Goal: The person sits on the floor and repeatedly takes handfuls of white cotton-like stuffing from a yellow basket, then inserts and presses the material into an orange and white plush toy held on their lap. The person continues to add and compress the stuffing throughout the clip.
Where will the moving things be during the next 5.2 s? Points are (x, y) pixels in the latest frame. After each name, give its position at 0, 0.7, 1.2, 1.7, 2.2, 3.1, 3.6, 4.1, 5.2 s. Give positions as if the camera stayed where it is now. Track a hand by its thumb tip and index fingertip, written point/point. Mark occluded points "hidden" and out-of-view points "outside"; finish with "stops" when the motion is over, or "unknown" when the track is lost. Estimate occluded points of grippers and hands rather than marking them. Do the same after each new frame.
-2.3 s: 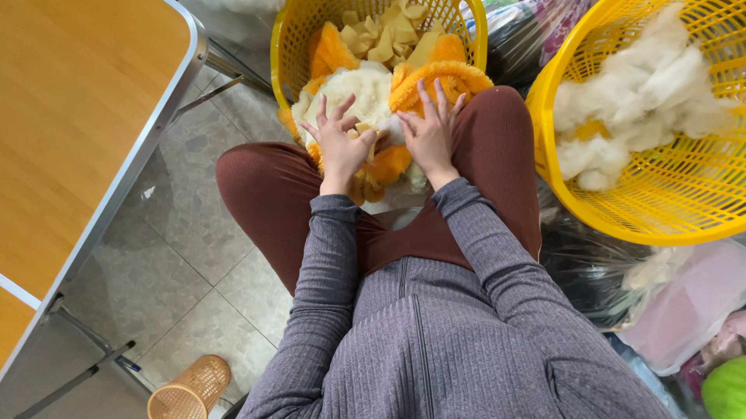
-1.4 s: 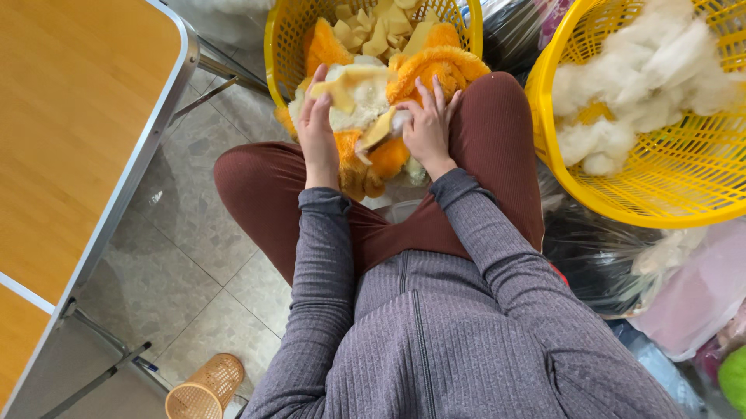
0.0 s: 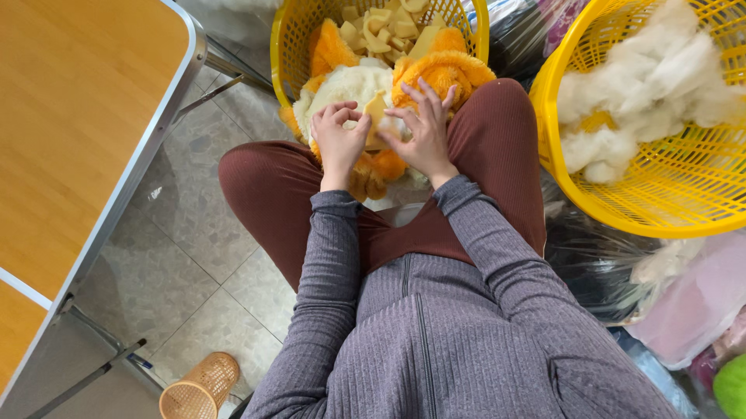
flat yellow foam scrap: (374, 118) (366, 73) hidden hidden hidden hidden hidden hidden hidden
thin yellow foam strip: hidden hidden hidden hidden hidden (383, 125) (389, 107) (394, 101) hidden
left hand: (366, 119)/(362, 125) (344, 101)/(341, 91) (353, 116)/(355, 109) (355, 119)/(355, 109) (371, 140)/(371, 138) (391, 136)/(390, 128) (375, 123)/(374, 110) (386, 126)/(382, 128) (358, 131)/(366, 128)
right hand: (379, 134)/(389, 118) (396, 113)/(402, 112) (624, 82)/(663, 68) (574, 72)/(610, 50) (386, 152)/(383, 128) (374, 146)/(378, 133) (385, 127)/(386, 121) (387, 124)/(395, 116) (382, 143)/(389, 140)

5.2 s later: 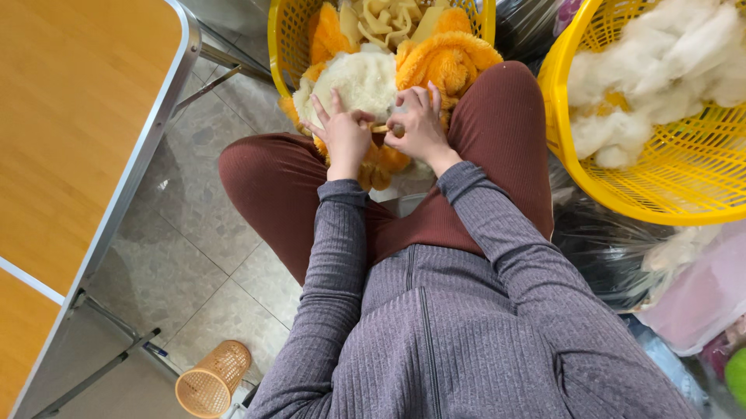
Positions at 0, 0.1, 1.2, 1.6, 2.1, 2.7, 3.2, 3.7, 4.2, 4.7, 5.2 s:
flat yellow foam scrap: (380, 128) (381, 131) (348, 55) hidden hidden hidden hidden hidden hidden hidden hidden
thin yellow foam strip: hidden hidden hidden hidden (403, 106) (343, 77) (385, 43) hidden hidden hidden hidden
left hand: (363, 123)/(372, 120) (363, 123)/(366, 119) (352, 86)/(351, 83) (372, 127)/(378, 123) (397, 122)/(392, 114) (363, 97)/(366, 103) (362, 94)/(355, 73) (359, 130)/(362, 130) (357, 133)/(361, 128) (357, 131)/(358, 129) (358, 130)/(365, 125)
right hand: (388, 135)/(395, 132) (393, 136)/(401, 134) (386, 140)/(392, 138) (394, 129)/(391, 128) (397, 116)/(395, 108) (385, 145)/(391, 135) (390, 144)/(390, 138) (395, 132)/(391, 128) (382, 152)/(377, 143) (377, 137)/(375, 133) (397, 127)/(402, 120)

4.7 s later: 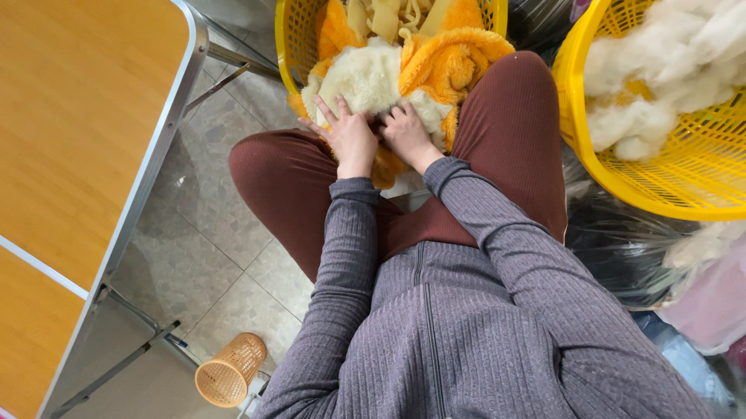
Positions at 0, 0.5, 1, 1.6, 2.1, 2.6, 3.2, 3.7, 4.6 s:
wide yellow foam piece: hidden (394, 116) (402, 93) (341, 15) hidden hidden hidden hidden hidden
left hand: (365, 125)/(366, 122) (365, 123)/(372, 119) (384, 110)/(379, 91) (366, 96)/(347, 74) (364, 126)/(345, 95) (367, 123)/(357, 100) (364, 120)/(354, 98) (375, 115)/(362, 86) (354, 113)/(348, 88)
right hand: (384, 131)/(383, 127) (404, 120)/(410, 113) (410, 107)/(404, 91) (387, 132)/(396, 131) (392, 124)/(384, 102) (398, 116)/(392, 96) (396, 112)/(390, 110) (399, 121)/(402, 102) (414, 110)/(418, 99)

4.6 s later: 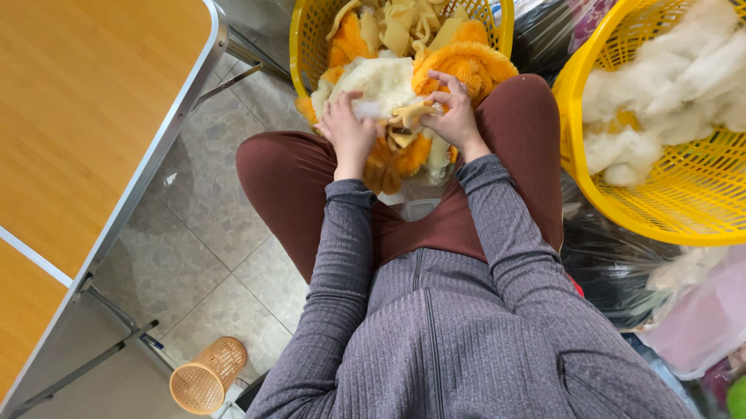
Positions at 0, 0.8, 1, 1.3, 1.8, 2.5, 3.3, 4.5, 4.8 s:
folded yellow foam piece: (413, 114) (445, 51) (440, 41) hidden hidden hidden hidden hidden hidden
small yellow foam scrap: hidden (401, 119) (401, 119) (400, 118) (417, 108) (402, 92) hidden hidden hidden
clump of white stuffing: hidden hidden hidden hidden hidden hidden hidden (413, 121) (393, 119)
left hand: (364, 117)/(360, 93) (371, 100)/(370, 96) (375, 100)/(371, 91) (373, 104)/(375, 90) (382, 122)/(388, 107) (398, 100)/(391, 100) (380, 100)/(366, 64) (387, 127)/(393, 108) (382, 125)/(389, 108)
right hand: (423, 118)/(427, 108) (454, 60)/(452, 36) (421, 51)/(457, 0) (405, 131)/(406, 107) (426, 109)/(427, 102) (418, 103)/(420, 91) (407, 126)/(416, 118) (416, 125)/(421, 112) (407, 128)/(407, 114)

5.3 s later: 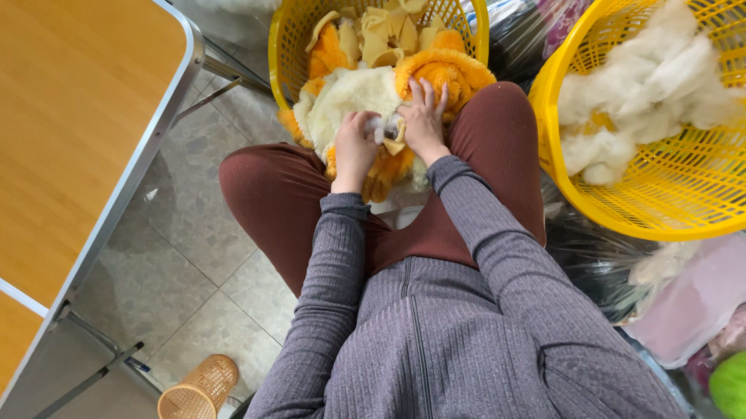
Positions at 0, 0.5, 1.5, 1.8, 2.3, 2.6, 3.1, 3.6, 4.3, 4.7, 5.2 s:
orange and white plush toy: (377, 109) (374, 111) (381, 110) (381, 110) (381, 110) (372, 115) (372, 110) (369, 106) (364, 107) (359, 125) (360, 150)
clump of white stuffing: (385, 127) (413, 111) (669, 61) hidden hidden hidden hidden hidden hidden hidden hidden
left hand: (371, 132)/(377, 115) (364, 114)/(367, 98) (379, 111)/(378, 91) (374, 111)/(379, 101) (366, 129)/(367, 120) (377, 142)/(380, 121) (379, 146)/(380, 132) (377, 150)/(376, 136) (381, 159)/(378, 139) (378, 170)/(368, 159) (382, 198)/(368, 184)
right hand: (404, 117)/(399, 115) (418, 103)/(412, 87) (638, 75)/(715, 65) (660, 94)/(693, 80) (421, 116)/(413, 109) (404, 145)/(394, 129) (403, 166)/(395, 154) (397, 154)/(392, 141) (395, 159)/(389, 145) (403, 172)/(397, 160) (395, 197)/(389, 182)

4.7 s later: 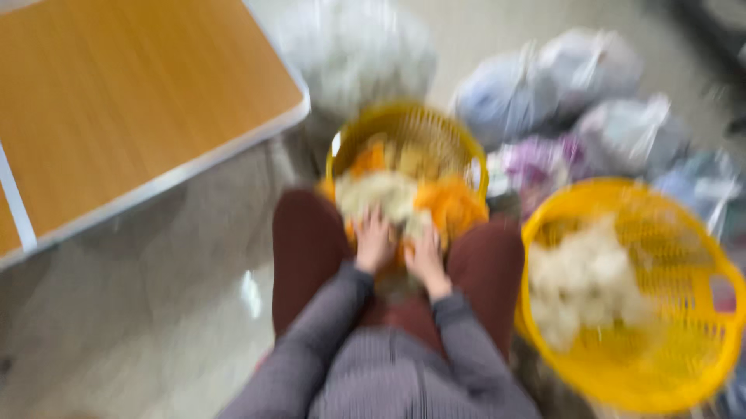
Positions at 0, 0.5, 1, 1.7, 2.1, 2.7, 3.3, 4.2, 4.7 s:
orange and white plush toy: (399, 204) (386, 220) (391, 219) (412, 210) (415, 215) (414, 209) (414, 209) (401, 207) (404, 209)
small yellow foam scrap: hidden hidden hidden (413, 229) (414, 230) (427, 211) (412, 208) hidden hidden
left hand: (395, 239)/(392, 227) (381, 262)/(377, 246) (378, 261)/(378, 247) (409, 229)/(407, 224) (407, 224)/(403, 221) (380, 196)/(380, 195) (407, 202)/(405, 204) (390, 228)/(385, 227) (392, 235)/(382, 224)
right hand: (407, 253)/(409, 242) (389, 268)/(391, 255) (391, 274)/(393, 259) (423, 243)/(423, 235) (413, 239)/(421, 224) (418, 225)/(422, 220) (413, 230)/(419, 220) (404, 236)/(410, 232) (402, 244)/(407, 242)

